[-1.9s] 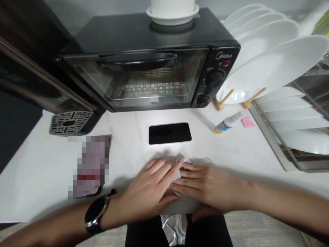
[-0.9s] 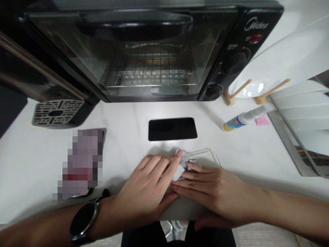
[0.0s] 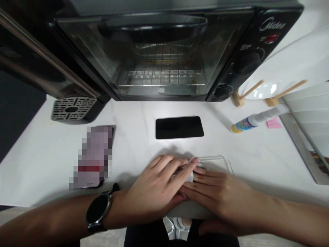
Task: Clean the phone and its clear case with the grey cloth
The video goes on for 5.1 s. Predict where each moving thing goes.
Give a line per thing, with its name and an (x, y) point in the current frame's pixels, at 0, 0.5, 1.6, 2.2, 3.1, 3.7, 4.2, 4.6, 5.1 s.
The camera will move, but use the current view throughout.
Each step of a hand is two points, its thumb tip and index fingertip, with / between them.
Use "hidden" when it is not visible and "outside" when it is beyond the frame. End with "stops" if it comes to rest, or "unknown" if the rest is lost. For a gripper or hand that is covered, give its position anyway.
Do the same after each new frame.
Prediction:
clear phone case: (200, 172) (187, 160) (186, 162) (187, 161) (192, 166) (199, 175) (187, 158) (199, 173) (187, 157)
grey cleaning cloth: (190, 174) (206, 147) (199, 149) (197, 159) (191, 170) (190, 178) (207, 147) (188, 180) (207, 144)
left hand: (192, 196)/(197, 159) (182, 182)/(184, 148) (184, 184)/(189, 149) (185, 182)/(185, 146) (191, 194)/(189, 153) (193, 206)/(196, 163) (184, 178)/(179, 141) (192, 201)/(196, 161) (184, 179)/(181, 142)
right hand: (197, 234)/(179, 190) (202, 175)/(198, 153) (198, 192)/(189, 160) (202, 188)/(194, 173) (201, 214)/(186, 188) (198, 228)/(179, 188) (205, 173)/(200, 156) (200, 233)/(180, 188) (204, 170)/(200, 151)

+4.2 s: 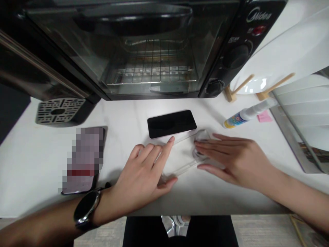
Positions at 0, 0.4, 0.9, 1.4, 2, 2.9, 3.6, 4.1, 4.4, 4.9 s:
clear phone case: (181, 156) (194, 171) (181, 155) (187, 164) (189, 169) (191, 172) (179, 161) (177, 157) (179, 160) (182, 160)
grey cleaning cloth: (201, 144) (184, 178) (201, 141) (183, 172) (187, 167) (184, 174) (194, 146) (191, 157) (197, 145) (188, 164)
left hand: (179, 176)/(173, 139) (188, 199)/(190, 159) (179, 177)/(175, 140) (185, 191)/(186, 153) (186, 196)/(189, 155) (185, 197)/(189, 156) (183, 185)/(180, 145) (175, 175)/(175, 142) (177, 177)/(176, 144) (179, 183)/(177, 147)
right hand: (200, 170)/(194, 153) (196, 230)/(175, 186) (199, 167)/(195, 148) (199, 225)/(179, 187) (194, 218)/(177, 176) (194, 220)/(175, 183) (192, 189)/(185, 158) (196, 183)/(186, 170) (195, 170)/(190, 151) (193, 194)/(183, 180)

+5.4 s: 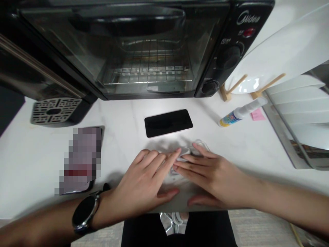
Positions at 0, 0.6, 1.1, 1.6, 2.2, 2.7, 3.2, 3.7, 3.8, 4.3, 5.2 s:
clear phone case: (180, 163) (178, 158) (183, 158) (182, 164) (178, 151) (194, 178) (181, 158) (188, 169) (183, 160) (187, 169) (181, 155)
grey cleaning cloth: (184, 157) (195, 143) (184, 166) (184, 157) (196, 142) (181, 185) (193, 144) (181, 177) (186, 165) (180, 167) (180, 154)
left hand: (181, 189)/(179, 151) (175, 180)/(174, 146) (178, 185)/(177, 149) (180, 190)/(183, 154) (173, 171)/(173, 141) (185, 205)/(192, 166) (177, 179)/(178, 146) (181, 189)/(187, 159) (177, 180)/(181, 150) (182, 195)/(188, 162) (177, 175)/(177, 143)
right hand: (188, 204)/(175, 169) (193, 165)/(190, 149) (190, 201)/(178, 181) (188, 191)/(179, 166) (194, 161)/(191, 148) (190, 232)/(171, 200) (191, 171)/(187, 149) (191, 231)/(172, 189) (192, 205)/(179, 176) (193, 235)/(172, 180) (189, 190)/(175, 164)

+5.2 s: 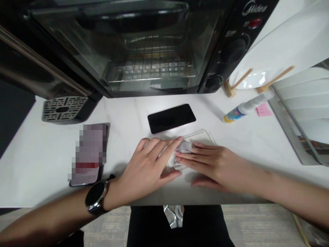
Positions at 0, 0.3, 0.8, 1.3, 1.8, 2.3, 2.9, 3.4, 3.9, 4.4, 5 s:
clear phone case: (184, 151) (182, 146) (179, 142) (184, 141) (182, 140) (179, 143) (178, 144) (178, 146) (180, 142) (179, 144) (182, 141)
grey cleaning cloth: (184, 150) (194, 146) (201, 131) (199, 129) (161, 158) (171, 139) (186, 122) (183, 129) (165, 150) (191, 116) (168, 147)
left hand: (181, 170)/(181, 138) (175, 162)/(179, 133) (169, 149)/(171, 151) (175, 152)/(183, 138) (168, 156)/(166, 160) (162, 157)/(168, 164) (161, 155)/(175, 152) (162, 155)/(172, 156) (161, 158)/(166, 165) (166, 155)/(177, 149) (162, 157)/(167, 163)
right hand: (192, 184)/(178, 159) (206, 155)/(191, 152) (210, 145)/(201, 142) (208, 143)/(198, 140) (178, 166)/(159, 162) (185, 162)/(167, 152) (195, 140)/(177, 127) (192, 148)/(176, 135) (184, 172)/(164, 158) (196, 136)/(184, 120) (188, 165)/(166, 155)

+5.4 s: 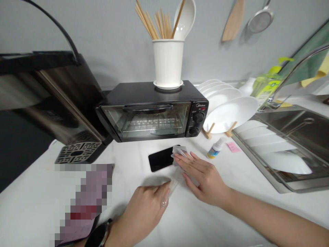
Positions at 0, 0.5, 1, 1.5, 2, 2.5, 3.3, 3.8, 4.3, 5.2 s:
clear phone case: (175, 179) (175, 180) (176, 179) (175, 178) (178, 177) (175, 180) (175, 180) (175, 181) (178, 178) (162, 184)
grey cleaning cloth: (179, 154) (173, 169) (168, 172) (181, 154) (165, 181) (180, 154) (180, 154) (178, 159) (163, 188) (178, 169)
left hand: (164, 190)/(172, 190) (163, 190)/(169, 196) (163, 192)/(167, 200) (166, 191)/(172, 190) (163, 195)/(165, 202) (167, 192)/(172, 194) (166, 191)/(172, 191) (165, 190)/(170, 193) (163, 197)/(165, 206) (156, 188)/(164, 177)
right hand: (187, 176)/(174, 162) (185, 189)/(168, 177) (182, 201)/(165, 185) (186, 173)/(175, 157) (182, 205)/(164, 191) (184, 181)/(174, 162) (184, 180)/(173, 159) (185, 182)/(171, 166) (181, 218)/(161, 200) (184, 174)/(171, 166)

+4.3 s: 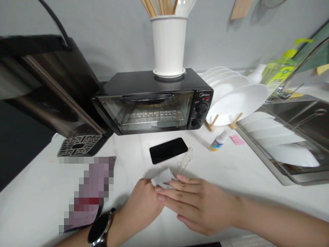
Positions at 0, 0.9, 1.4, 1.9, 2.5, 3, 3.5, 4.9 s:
clear phone case: (179, 170) (163, 176) (175, 180) (176, 187) (178, 183) (178, 184) (180, 158) (178, 164)
grey cleaning cloth: (164, 180) (179, 161) (188, 157) (181, 189) (180, 168) (179, 169) (186, 153) (188, 155)
left hand: (164, 188)/(166, 196) (157, 180)/(164, 170) (168, 186)/(180, 164) (178, 192)/(180, 164) (180, 189)/(174, 168) (177, 186)/(174, 169) (188, 168)/(182, 158) (187, 173)/(181, 165)
right hand: (181, 208)/(161, 192) (185, 166)/(172, 158) (202, 166)/(194, 153) (189, 214)/(176, 219) (196, 180)/(180, 171) (194, 183)/(178, 176) (195, 165)/(186, 159) (206, 165)/(181, 158)

